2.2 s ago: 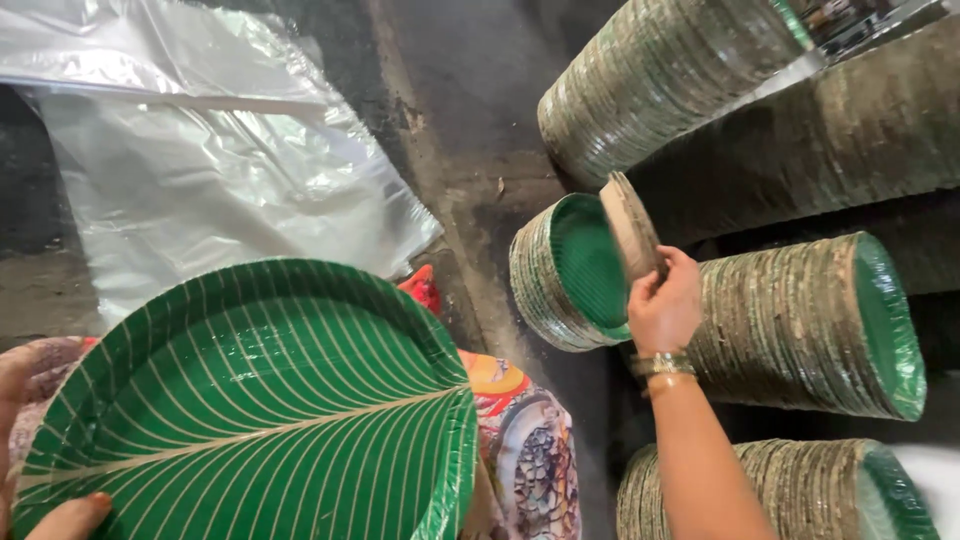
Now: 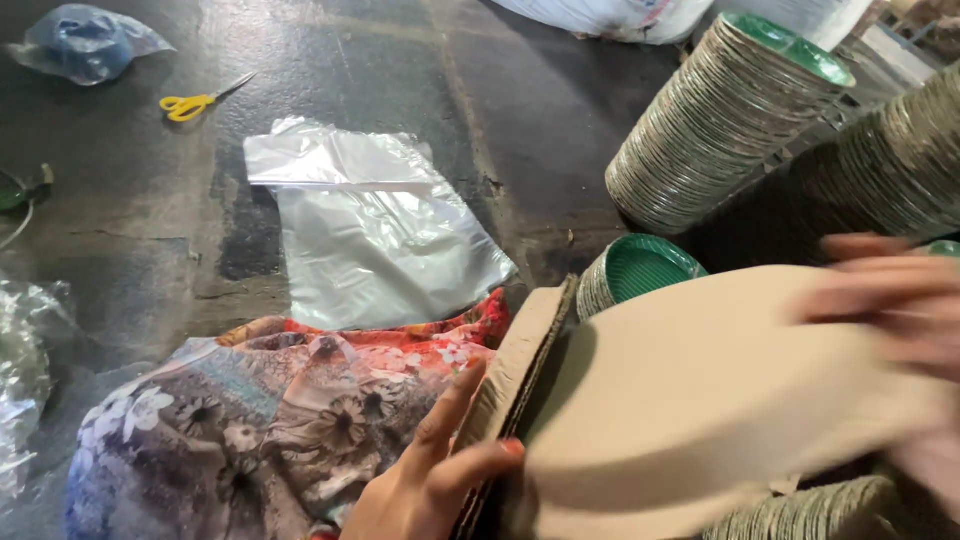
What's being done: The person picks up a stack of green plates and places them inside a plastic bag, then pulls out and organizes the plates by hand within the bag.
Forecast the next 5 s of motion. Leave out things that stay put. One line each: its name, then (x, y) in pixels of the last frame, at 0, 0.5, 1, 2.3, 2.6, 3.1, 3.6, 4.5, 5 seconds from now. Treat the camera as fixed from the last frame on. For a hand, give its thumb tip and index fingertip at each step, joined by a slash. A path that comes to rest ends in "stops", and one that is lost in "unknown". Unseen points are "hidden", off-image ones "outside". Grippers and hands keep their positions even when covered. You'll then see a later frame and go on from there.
stack of green leaf-print plates: (518, 397) (484, 389) (496, 390) (549, 426) (555, 428) (414, 408) (272, 457) (230, 398) (230, 398)
small bunch of green plates: (705, 397) (582, 419) (584, 422) (603, 433) (602, 435) hidden hidden hidden hidden
left hand: (497, 489)/(507, 451) (468, 475)/(496, 433) (484, 467)/(497, 441) (503, 488)/(507, 462) (494, 491)/(504, 461) (300, 462)/(277, 361) (268, 310)/(246, 253) (361, 229)/(359, 217) (381, 237)/(386, 226)
right hand: (797, 385)/(802, 343) (691, 377)/(701, 349) (618, 401)/(647, 394) (615, 413)/(614, 389) (609, 416)/(604, 369) (357, 530)/(330, 449) outside (406, 314)/(419, 308) (427, 283)/(430, 287)

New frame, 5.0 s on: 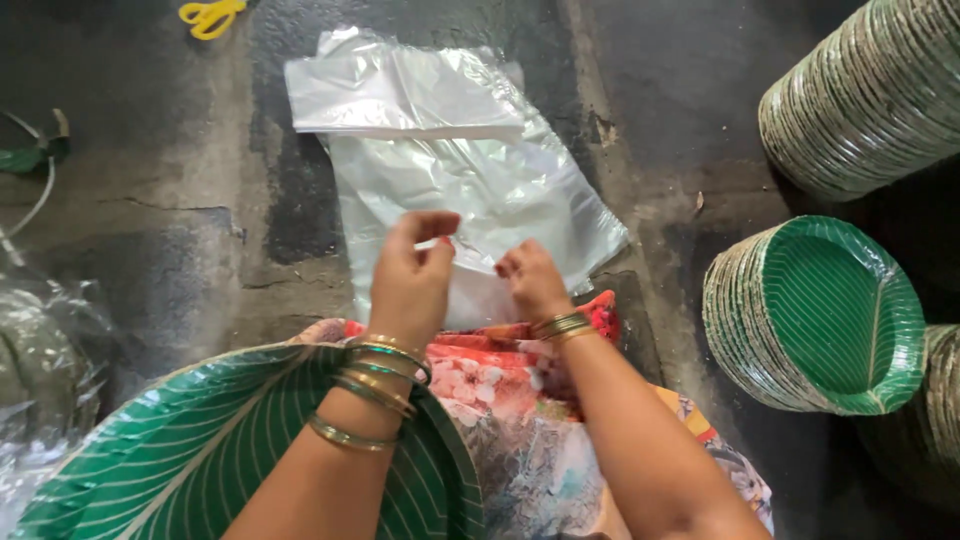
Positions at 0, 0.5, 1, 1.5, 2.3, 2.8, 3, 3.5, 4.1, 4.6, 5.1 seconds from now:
clear plastic bag: (473, 233) (472, 231) (479, 238) (498, 269) (485, 302) (477, 293) (491, 300) (509, 331) (544, 315) (681, 267) (699, 334)
left hand: (448, 242)/(455, 223) (479, 268)/(479, 256) (489, 287)/(509, 250) (522, 281)/(519, 271) (535, 295)/(517, 294) (450, 229)/(453, 224) (494, 253)/(494, 242) (517, 285)/(512, 276) (472, 264)/(480, 216) (429, 244)/(444, 224) (533, 205)/(517, 193)
right hand: (502, 267)/(505, 271) (487, 315)/(499, 299) (548, 263)/(547, 273) (569, 275)/(560, 277) (562, 275)/(559, 297) (504, 341)/(500, 319) (510, 321)/(514, 319) (559, 294)/(574, 261) (639, 296)/(614, 229) (829, 262)/(859, 193) (770, 370)/(821, 270)

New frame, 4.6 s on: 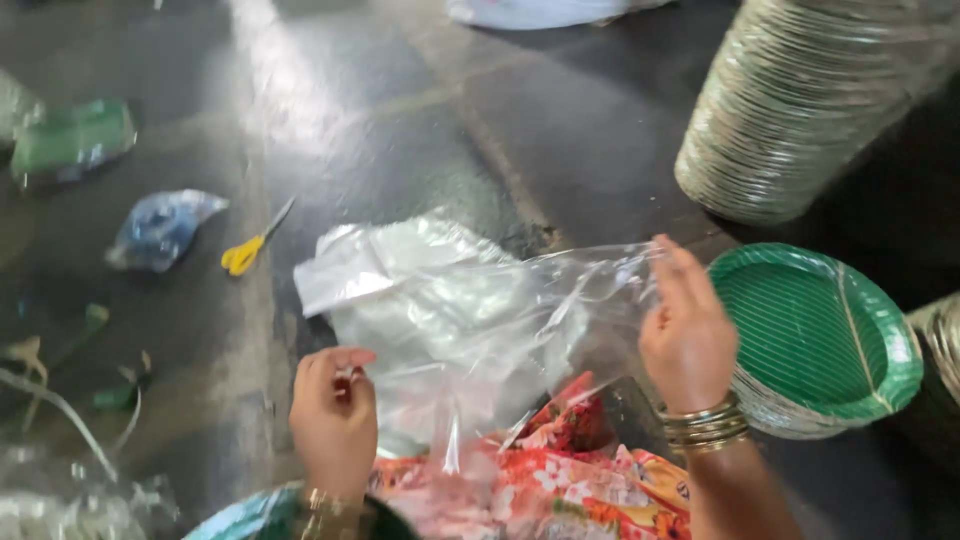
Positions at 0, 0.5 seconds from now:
clear plastic bag: (495, 345) (505, 384)
left hand: (363, 377)/(368, 360) (432, 327)/(421, 322)
right hand: (667, 300)/(652, 247) (621, 401)/(587, 318)

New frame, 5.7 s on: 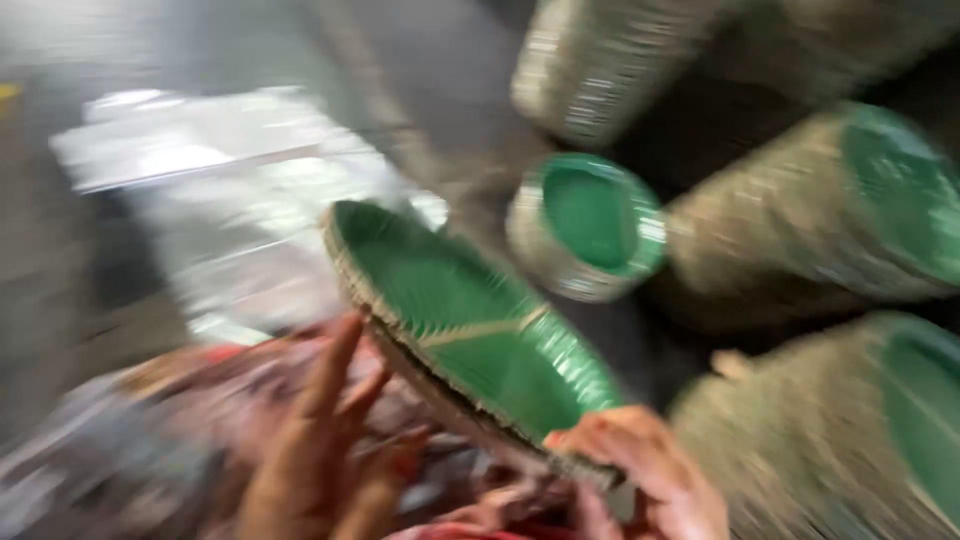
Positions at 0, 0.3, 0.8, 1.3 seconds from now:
thin bunch of green plates: (473, 342) (317, 445) (341, 433) (377, 416)
right hand: (589, 472)/(591, 424) outside/(408, 478) outside/(398, 480) outside/(422, 470)

